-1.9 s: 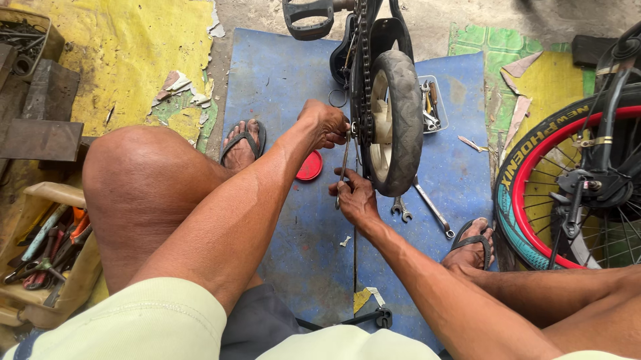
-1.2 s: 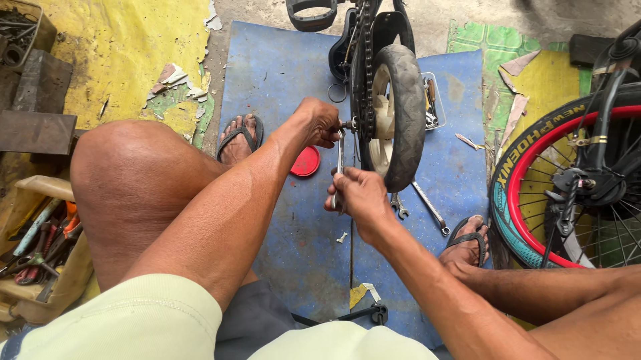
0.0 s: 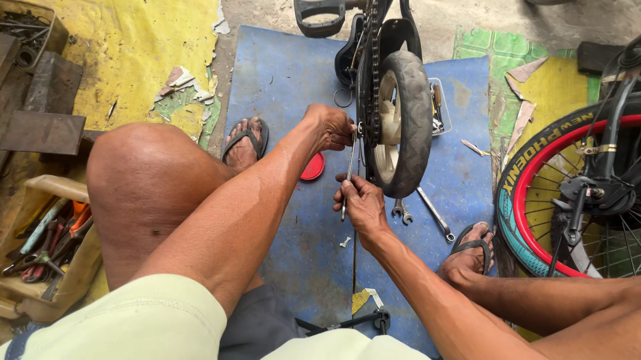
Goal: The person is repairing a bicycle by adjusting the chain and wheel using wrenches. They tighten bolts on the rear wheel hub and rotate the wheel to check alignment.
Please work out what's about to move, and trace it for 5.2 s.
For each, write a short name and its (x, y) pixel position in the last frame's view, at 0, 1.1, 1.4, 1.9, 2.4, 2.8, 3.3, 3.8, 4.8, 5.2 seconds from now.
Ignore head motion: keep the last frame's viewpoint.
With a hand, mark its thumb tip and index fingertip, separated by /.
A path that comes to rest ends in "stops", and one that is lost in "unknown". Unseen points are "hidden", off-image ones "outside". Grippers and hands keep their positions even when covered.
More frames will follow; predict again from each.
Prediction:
silver combination wrench: (350, 171) (346, 172) (350, 154) (350, 160) (355, 166) (354, 158) (351, 158) (358, 160) (362, 165) (360, 168)
left hand: (359, 128)/(353, 124) (344, 130)/(349, 137) (345, 124)/(351, 130) (354, 126)/(355, 132) (351, 131)/(352, 138) (364, 64)/(354, 54) outside/(342, 3) outside (368, 77)/(379, 94) (368, 75)/(375, 100)
right hand: (344, 181)/(336, 179) (343, 182)/(336, 183) (350, 140)/(346, 142) (348, 149)/(343, 154) (350, 167)/(346, 165) (349, 157)/(342, 158) (345, 156)/(340, 164) (352, 160)/(341, 168) (361, 166)/(354, 182) (358, 171)/(351, 182)

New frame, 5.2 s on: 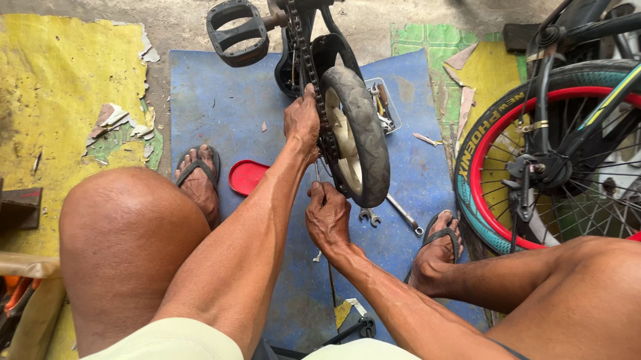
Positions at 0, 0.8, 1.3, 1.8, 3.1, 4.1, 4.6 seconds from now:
silver combination wrench: (317, 180) (314, 182) (322, 177) (320, 173) (316, 178) (326, 169) (325, 171)
right hand: (316, 184)/(312, 195) (315, 186)/(305, 199) (318, 173)/(311, 180) (319, 176)/(314, 197) (315, 183)/(308, 199) (319, 157)/(320, 156) (321, 173)/(316, 191)

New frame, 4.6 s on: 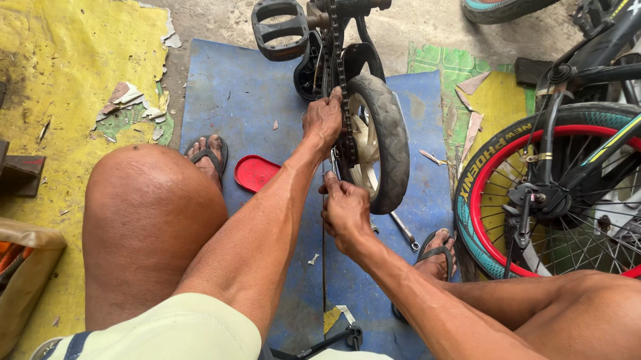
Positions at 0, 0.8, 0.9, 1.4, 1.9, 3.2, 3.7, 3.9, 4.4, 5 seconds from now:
silver combination wrench: (334, 175) (324, 176) (324, 176) (321, 180) (328, 187) (342, 180) (338, 173) (333, 177) (323, 179) (400, 168)
left hand: (338, 88)/(342, 112) (332, 90)/(334, 113) (333, 90)/(335, 114) (336, 90)/(341, 111) (339, 88)/(343, 111) (342, 88)/(347, 109) (340, 86)/(342, 108) (338, 87)/(340, 110) (328, 90)/(332, 110) (324, 90)/(327, 105)
right hand: (329, 176)/(322, 193) (325, 179)/(317, 195) (323, 178)/(315, 194) (320, 185)/(303, 201) (326, 173)/(319, 179) (336, 167)/(335, 166) (334, 172)/(331, 192) (331, 181)/(328, 191) (317, 186)/(314, 194) (398, 180)/(395, 172)

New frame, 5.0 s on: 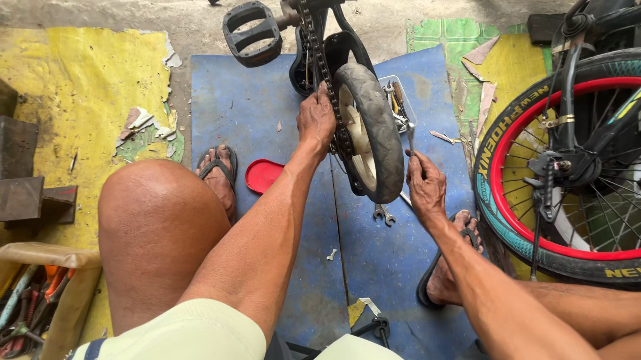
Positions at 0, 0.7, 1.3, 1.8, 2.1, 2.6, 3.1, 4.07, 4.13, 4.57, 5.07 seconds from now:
silver combination wrench: (412, 152) (405, 151) (434, 172) (442, 154) (431, 152) (434, 142) (469, 142) (450, 122) (454, 122) (489, 131) (493, 139)
small black child's bicycle: (340, 76) (339, 77) (348, 74) (352, 69) (348, 64) (336, 49) (339, 57) (330, 60) (329, 59) (331, 68) (336, 73)
left hand: (322, 84)/(328, 99) (323, 85)/(333, 100) (332, 81)/(345, 95) (336, 78)/(347, 92) (333, 73)/(341, 90) (324, 46)/(320, 70) (332, 62)/(326, 71) outside/(239, 15) outside/(239, 11) (254, 12)/(253, 5) (235, 26)/(241, 21)
right hand: (411, 164)/(407, 156) (400, 153)/(391, 144) (417, 150)/(416, 164) (422, 142)/(416, 153) (413, 136)/(408, 150) (418, 129)/(418, 138) (459, 126)/(444, 137) (441, 105)/(428, 118) (444, 106)/(430, 118) (486, 111)/(465, 122) (489, 119)/(466, 129)

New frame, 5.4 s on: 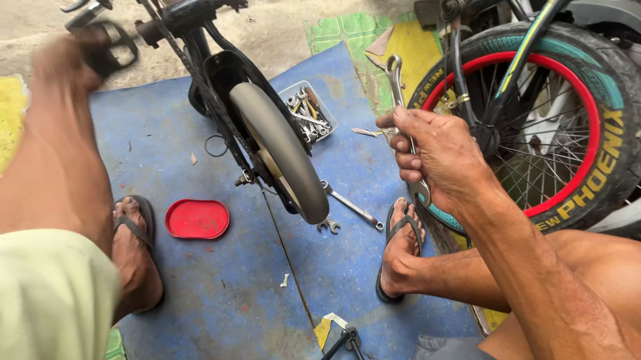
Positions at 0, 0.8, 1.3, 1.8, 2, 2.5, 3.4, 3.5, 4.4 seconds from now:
silver combination wrench: (409, 132) (406, 133) (336, 133) (324, 118) (327, 117) (324, 133) (295, 164) (304, 157) (288, 118)
small black child's bicycle: (238, 90) (235, 95) (233, 100) (255, 95) (256, 94) (233, 94) (206, 86) (207, 88) (227, 96)
right hand: (399, 111)/(383, 124) (395, 113)/(378, 126) (304, 160)/(318, 151) (297, 147)/(305, 125) (309, 130)/(309, 124) (321, 129)/(316, 141) (288, 167)/(290, 167) (297, 158)/(296, 162) (276, 96)/(274, 117)

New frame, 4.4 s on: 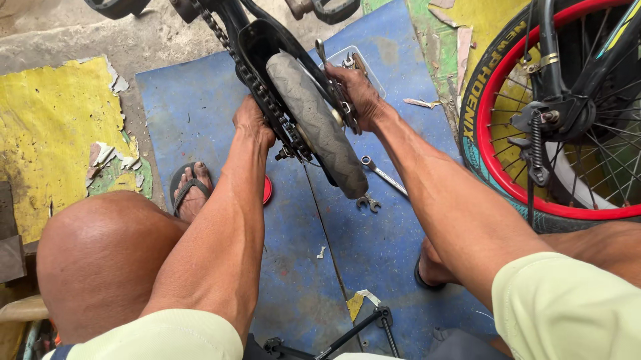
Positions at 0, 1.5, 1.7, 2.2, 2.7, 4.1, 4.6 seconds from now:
silver combination wrench: (337, 87) (344, 92) (342, 88) (380, 109) (399, 136) (365, 126) (353, 122)
small black child's bicycle: (276, 65) (283, 67) (284, 65) (287, 65) (289, 62) (285, 64) (280, 49)
left hand: (264, 79)/(270, 85) (262, 94)/(267, 94) (262, 97)/(267, 95) (273, 93)/(277, 92) (274, 88)/(281, 93) (263, 90)/(266, 90) (226, 67)/(247, 78)
right hand: (324, 62)/(322, 86) (329, 55)/(310, 74) (333, 52)/(314, 76) (371, 86)/(373, 105) (382, 115)/(374, 137) (365, 126)/(368, 152) (353, 123)/(355, 148)

